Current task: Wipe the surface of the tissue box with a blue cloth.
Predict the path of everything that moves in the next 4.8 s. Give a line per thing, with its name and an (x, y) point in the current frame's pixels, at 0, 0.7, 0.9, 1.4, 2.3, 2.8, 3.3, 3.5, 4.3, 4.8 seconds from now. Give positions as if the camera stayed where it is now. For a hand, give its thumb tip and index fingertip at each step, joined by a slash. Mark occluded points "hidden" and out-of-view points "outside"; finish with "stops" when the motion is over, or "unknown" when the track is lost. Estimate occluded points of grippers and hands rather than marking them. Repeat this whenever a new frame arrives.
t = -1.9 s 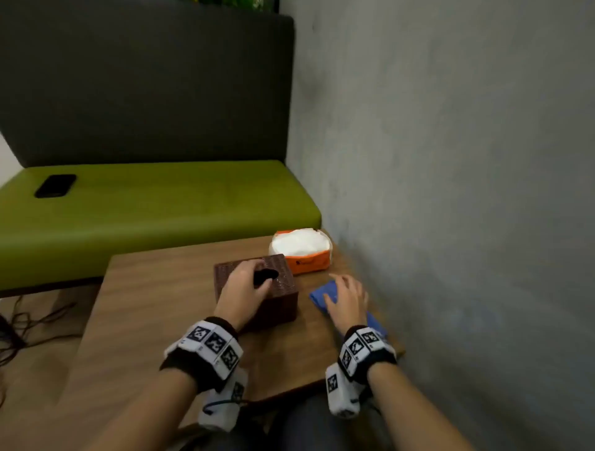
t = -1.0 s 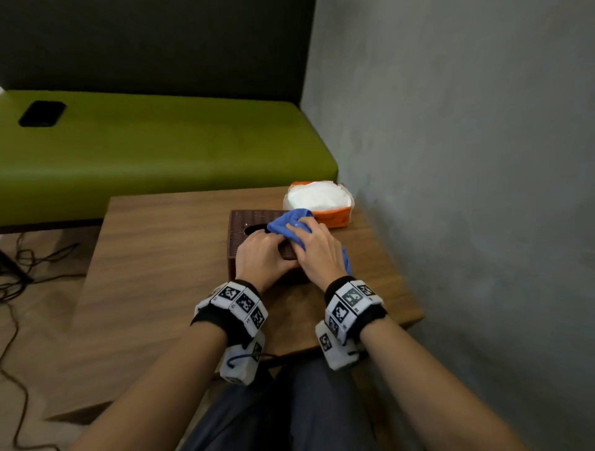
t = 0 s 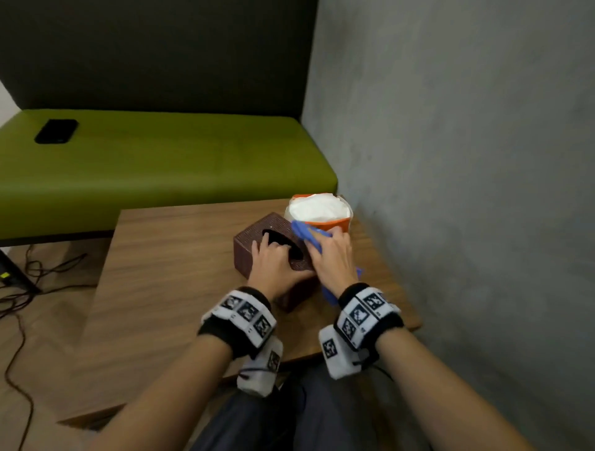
brown woven tissue box: (275, 256) (284, 263) (282, 260) (278, 255) (285, 272) (284, 268) (281, 263) (289, 265) stops
blue cloth: (313, 242) (310, 253) (308, 267) (298, 268) (315, 266) (319, 256) (311, 262) (320, 274) (314, 279) (328, 263)
left hand: (318, 268)/(298, 257) (297, 286)/(298, 265) (294, 286)/(293, 267) (299, 282)/(297, 254) (293, 298)/(295, 263) (312, 284)/(297, 243) (307, 291)/(303, 263) (307, 296)/(307, 266) (306, 278)/(301, 256) (304, 282)/(301, 256)
right hand: (311, 241)/(310, 226) (314, 265)/(304, 248) (313, 277)/(304, 257) (296, 270)/(289, 253) (320, 270)/(307, 254) (329, 261)/(318, 243) (319, 270)/(307, 252) (331, 284)/(315, 265) (327, 291)/(310, 274) (330, 278)/(319, 257)

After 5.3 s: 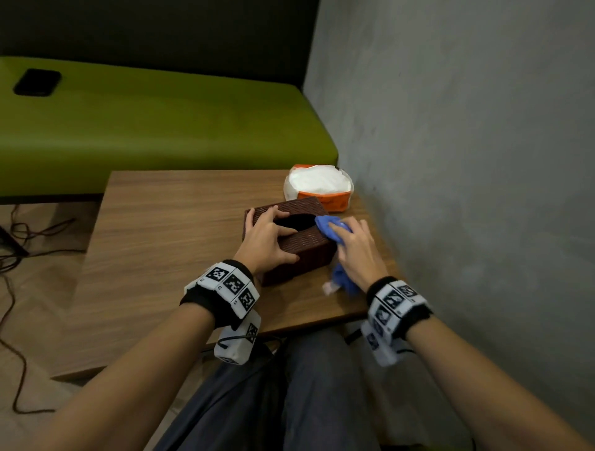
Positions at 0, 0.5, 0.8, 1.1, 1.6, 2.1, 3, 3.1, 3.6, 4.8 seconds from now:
brown woven tissue box: (291, 238) (290, 236) (278, 237) (276, 236) (274, 240) (286, 233) (286, 249) (289, 249) (297, 247) (279, 240)
blue cloth: (334, 235) (313, 258) (321, 242) (316, 234) (335, 263) (330, 230) (314, 223) (309, 226) (312, 237) (319, 231)
left hand: (299, 255)/(297, 227) (270, 251)/(289, 224) (320, 262)/(302, 237) (304, 260)/(302, 239) (257, 261)/(276, 242) (298, 246)/(285, 203) (295, 244)/(295, 203) (311, 267)/(292, 205) (312, 260)/(287, 206) (320, 242)/(305, 175)
right hand: (345, 246)/(332, 227) (319, 256)/(304, 241) (325, 249)/(315, 228) (325, 253)/(312, 234) (333, 240)/(324, 224) (335, 228)/(332, 205) (314, 226)/(308, 203) (311, 224)/(306, 203) (318, 234)/(308, 212) (320, 223)/(315, 205)

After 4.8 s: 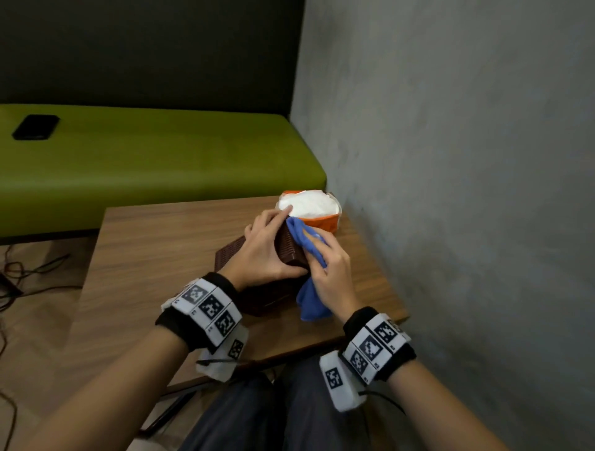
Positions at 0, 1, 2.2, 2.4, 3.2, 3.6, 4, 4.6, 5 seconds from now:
brown woven tissue box: (270, 267) (282, 261) (286, 251) (294, 249) (289, 250) (286, 256) (281, 264) (279, 263) (288, 251)
blue cloth: (308, 256) (304, 239) (308, 243) (321, 230) (311, 234) (308, 242) (320, 254) (330, 277) (322, 243)
left hand: (308, 267)/(292, 204) (286, 268)/(261, 209) (301, 269)/(275, 215) (308, 269)/(281, 214) (308, 272)/(283, 212) (304, 275)/(277, 217) (267, 286)/(250, 228) (322, 273)/(294, 215) (323, 268)/(297, 214)
right hand: (308, 248)/(303, 231) (310, 241)/(297, 221) (309, 239)/(300, 223) (320, 228)/(313, 217) (309, 234)/(301, 217) (306, 241)/(296, 224) (324, 254)/(312, 235) (330, 257)/(322, 241) (326, 239)/(321, 222)

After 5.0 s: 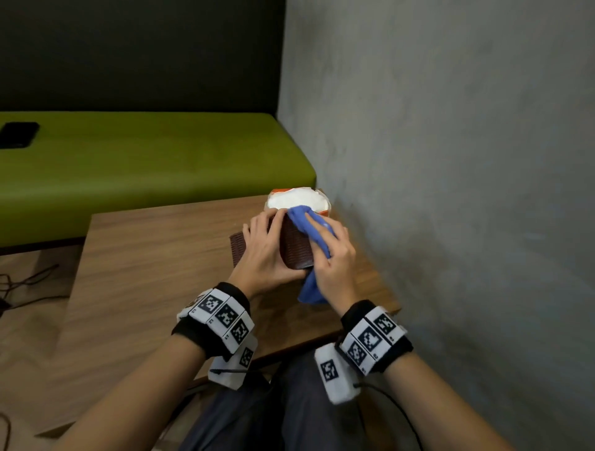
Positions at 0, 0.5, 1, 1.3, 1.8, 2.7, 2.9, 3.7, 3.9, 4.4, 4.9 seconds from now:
brown woven tissue box: (277, 249) (280, 247) (280, 245) (278, 243) (306, 240) (286, 264) (281, 270) (282, 276) (281, 271) (286, 268) (282, 272)
blue cloth: (311, 240) (332, 246) (312, 216) (320, 221) (345, 249) (319, 245) (307, 252) (310, 253) (315, 261) (302, 267) (316, 253)
left hand: (312, 264)/(285, 212) (310, 261)/(281, 210) (313, 259)/(283, 207) (310, 254)/(280, 204) (303, 256)/(264, 193) (295, 277)/(268, 218) (294, 267)/(259, 220) (273, 306)/(252, 232) (278, 302)/(247, 232) (279, 292)/(232, 226) (280, 297)/(239, 226)
right hand: (314, 235)/(308, 219) (327, 229)/(321, 221) (311, 216)/(305, 201) (316, 218)/(309, 208) (344, 222)/(338, 227) (321, 241)/(313, 230) (304, 248)/(289, 230) (298, 244)/(294, 225) (277, 250)/(272, 228) (261, 265)/(247, 247) (302, 250)/(292, 232)

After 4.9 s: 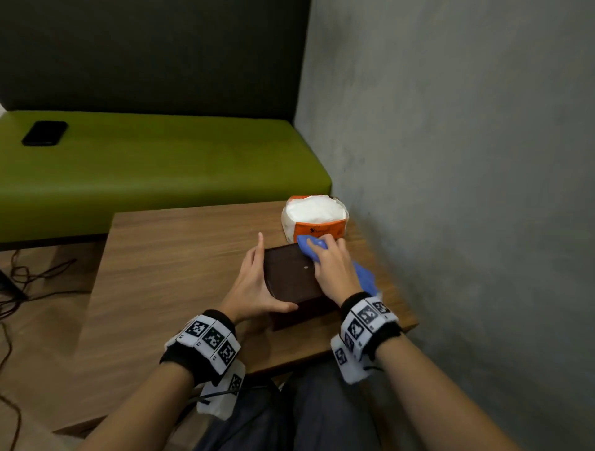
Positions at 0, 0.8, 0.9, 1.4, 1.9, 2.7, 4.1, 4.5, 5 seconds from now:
brown woven tissue box: (301, 281) (301, 279) (301, 280) (296, 277) (287, 269) (287, 279) (295, 273) (304, 271) (307, 263)
blue cloth: (335, 262) (339, 255) (340, 267) (334, 261) (342, 274) (322, 279) (335, 277) (314, 295) (350, 273)
left hand: (299, 306)/(259, 231) (292, 304)/(259, 230) (294, 303)/(262, 231) (280, 303)/(268, 231) (294, 290)/(274, 231) (305, 294)/(290, 236) (302, 295)/(281, 235) (307, 301)/(282, 239) (268, 215)/(275, 245)
right hand: (321, 259)/(311, 240) (332, 256)/(322, 237) (321, 260)/(315, 240) (339, 259)/(329, 238) (335, 278)/(322, 253) (314, 279)/(302, 255) (316, 275)/(304, 253) (314, 289)/(296, 265) (350, 242)/(339, 233)

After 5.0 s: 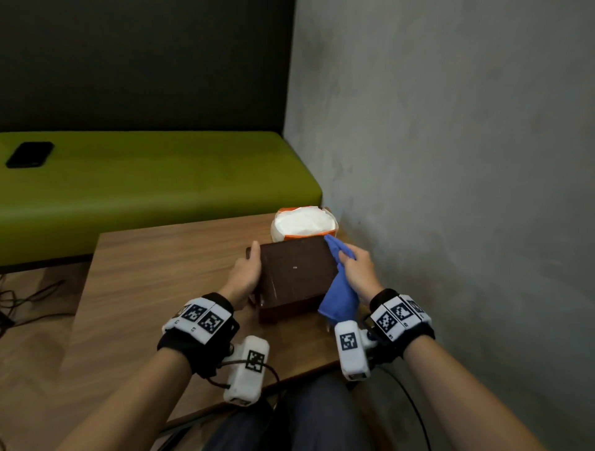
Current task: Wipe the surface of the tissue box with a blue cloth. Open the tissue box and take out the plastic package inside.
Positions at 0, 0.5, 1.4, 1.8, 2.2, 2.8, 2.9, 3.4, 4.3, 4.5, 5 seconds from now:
brown woven tissue box: (297, 277) (294, 272) (303, 280) (296, 289) (293, 293) (303, 295) (302, 295) (273, 292) (281, 283) stops
blue cloth: (340, 285) (345, 287) (310, 283) (333, 272) (338, 271) (343, 278) (353, 307) (357, 288) (354, 296) (354, 285) (363, 296)
left hand: (254, 231)/(264, 259) (257, 258)/(255, 244) (295, 309)/(256, 248) (280, 316)/(261, 251) (280, 319)/(262, 254) (290, 323)/(268, 256) (288, 323)/(266, 256) (253, 322)/(232, 256) (262, 309)/(243, 246) (262, 311)/(238, 245) (264, 332)/(226, 252)
right hand: (339, 253)/(328, 244) (353, 253)/(345, 244) (308, 290)/(295, 267) (340, 270)/(330, 249) (305, 265)/(294, 243) (341, 269)/(327, 250) (357, 272)/(345, 261) (333, 285)/(337, 267) (337, 293)/(336, 275) (352, 286)/(355, 276) (252, 291)/(259, 261)

